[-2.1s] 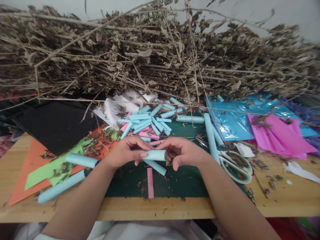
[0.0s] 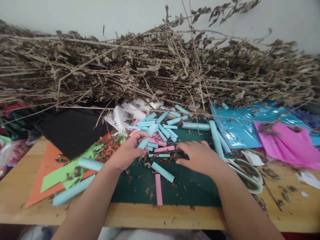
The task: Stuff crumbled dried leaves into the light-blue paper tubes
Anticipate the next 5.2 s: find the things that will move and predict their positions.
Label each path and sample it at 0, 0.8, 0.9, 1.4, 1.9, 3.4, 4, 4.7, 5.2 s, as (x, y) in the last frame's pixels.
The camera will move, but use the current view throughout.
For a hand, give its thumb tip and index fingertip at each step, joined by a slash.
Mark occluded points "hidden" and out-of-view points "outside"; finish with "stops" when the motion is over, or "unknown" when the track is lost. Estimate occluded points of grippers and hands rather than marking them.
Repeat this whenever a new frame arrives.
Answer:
wide light-blue paper tube: (146, 139) (180, 162) (189, 182) (184, 188) (179, 173) (180, 172) (180, 174) (182, 178) (185, 174)
clump of crumbled dried leaves: hidden (206, 153) (200, 151) (206, 146) (214, 171) (191, 172) (185, 174) (184, 177) (187, 172)
left hand: (147, 153)/(150, 136) (176, 161)/(180, 156) (183, 166)/(191, 163) (184, 200)/(187, 183) (183, 181)/(185, 175) (188, 177)/(196, 163) (187, 175)/(199, 167) (185, 186)/(191, 174) (187, 181)/(192, 178)
right hand: (179, 158)/(179, 152) (210, 155)/(212, 143) (202, 152)/(205, 143) (211, 146)/(214, 143) (219, 177)/(220, 163) (191, 177)/(194, 170) (191, 180)/(188, 175) (192, 185)/(189, 176) (189, 179)/(181, 168)

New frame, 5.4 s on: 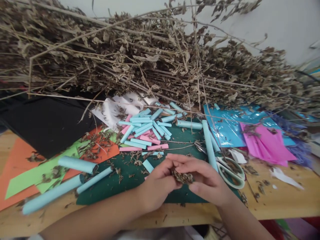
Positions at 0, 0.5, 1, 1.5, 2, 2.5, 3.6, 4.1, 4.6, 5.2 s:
wide light-blue paper tube: (177, 175) (177, 178) (179, 177) (179, 181) (176, 180) hidden hidden hidden (171, 178) (171, 178)
clump of crumbled dried leaves: (183, 177) (184, 179) (182, 175) (181, 178) (183, 176) (185, 180) (180, 183) (184, 178) (186, 182) (185, 182)
left hand: (184, 183)/(187, 173) (184, 188)/(184, 177) (181, 183)/(187, 173) (177, 181)/(182, 162) (182, 181)/(189, 175) (173, 177)/(173, 179) (174, 186)/(181, 186) (171, 171)/(176, 175) (173, 171)/(177, 179) (178, 179)/(183, 176)
right hand: (187, 184)/(179, 173) (181, 179)/(182, 179) (183, 181)/(183, 172) (177, 193)/(172, 161) (170, 182)/(164, 168) (170, 181)/(162, 169) (170, 183)/(158, 171) (167, 181)/(164, 175) stops

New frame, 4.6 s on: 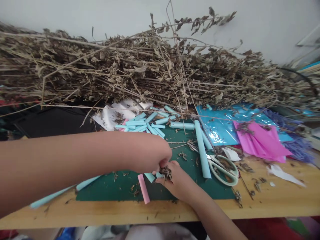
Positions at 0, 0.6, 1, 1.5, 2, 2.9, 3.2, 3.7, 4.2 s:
wide light-blue paper tube: (161, 175) (161, 175) (160, 174) (158, 172) (156, 169) (160, 170) (164, 170) (166, 168) (152, 161)
left hand: (155, 164)/(159, 171) (160, 171)/(167, 170) (159, 169)/(162, 171) (166, 178)/(161, 169) (155, 167)/(164, 169) (149, 174)/(163, 167) (158, 173)/(168, 168) (162, 174)/(166, 169) (141, 141)/(137, 132)
right hand: (158, 178)/(155, 171) (157, 179)/(154, 172) (157, 179)/(155, 171) (158, 177)/(155, 172) (156, 178)/(153, 165) (196, 162)/(190, 161) (183, 169)/(177, 163) (160, 176)/(154, 164) (163, 202)/(157, 157)

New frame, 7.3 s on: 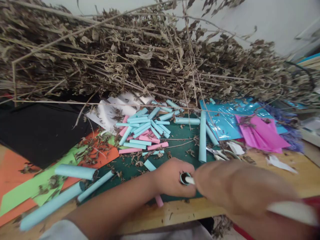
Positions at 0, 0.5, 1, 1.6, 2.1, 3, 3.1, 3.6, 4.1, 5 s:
wide light-blue paper tube: (185, 178) (182, 178) (131, 144) (128, 164) (118, 153) (117, 154) (117, 154) (118, 154) (113, 151) (158, 167)
thin white stick: hidden hidden (198, 168) (198, 136) (181, 137) stops
long light-blue paper tube: (202, 136) (202, 136) (202, 136) (193, 136) (199, 127) stops
left hand: (195, 192)/(196, 190) (194, 189)/(191, 187) (107, 91)/(118, 132) (132, 176)/(139, 166) (112, 151)/(123, 148) (97, 130)/(106, 141) (97, 130)/(106, 141) (94, 134)/(105, 145) (87, 131)/(98, 142) (156, 135)/(156, 147)

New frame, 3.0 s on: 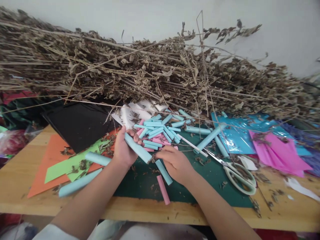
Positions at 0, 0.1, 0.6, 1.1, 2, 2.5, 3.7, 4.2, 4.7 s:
wide light-blue paper tube: (138, 148) (139, 148) (140, 147) (135, 145) (172, 162) (172, 163) (173, 153) (184, 155) (196, 165)
left hand: (126, 126)/(132, 136) (126, 127)/(132, 136) (125, 129)/(132, 138) (119, 126)/(126, 136) (172, 136)/(172, 146) (173, 135)/(171, 147) (171, 125)/(170, 139) (192, 149)/(187, 153) (214, 177)/(203, 173)
right hand: (165, 157)/(154, 160) (163, 156)/(154, 155) (153, 160)/(158, 163) (180, 155)/(176, 152) (170, 185)/(164, 173) (170, 188)/(165, 175) (246, 168)/(247, 164) (248, 174)/(246, 174) (239, 178)/(234, 177)

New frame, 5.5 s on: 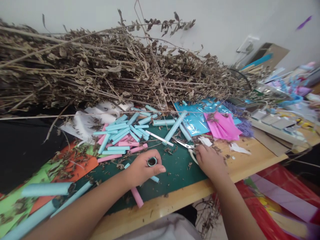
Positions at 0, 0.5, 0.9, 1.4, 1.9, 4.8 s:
wide light-blue paper tube: (152, 162) (152, 162) (152, 162) (151, 162) (154, 160) (163, 167)
pale-handled scissors: (191, 149) (191, 149) (195, 152) (223, 155) (200, 170) hidden
left hand: (165, 168)/(160, 168) (167, 167)/(161, 166) (166, 167)/(160, 167) (166, 167)/(161, 166) (168, 163)/(160, 136) (176, 174)/(168, 172)
right hand: (199, 152)/(197, 152) (183, 158)/(179, 152) (200, 155)/(200, 150) (225, 160)/(225, 151) (206, 176)/(194, 163) unknown

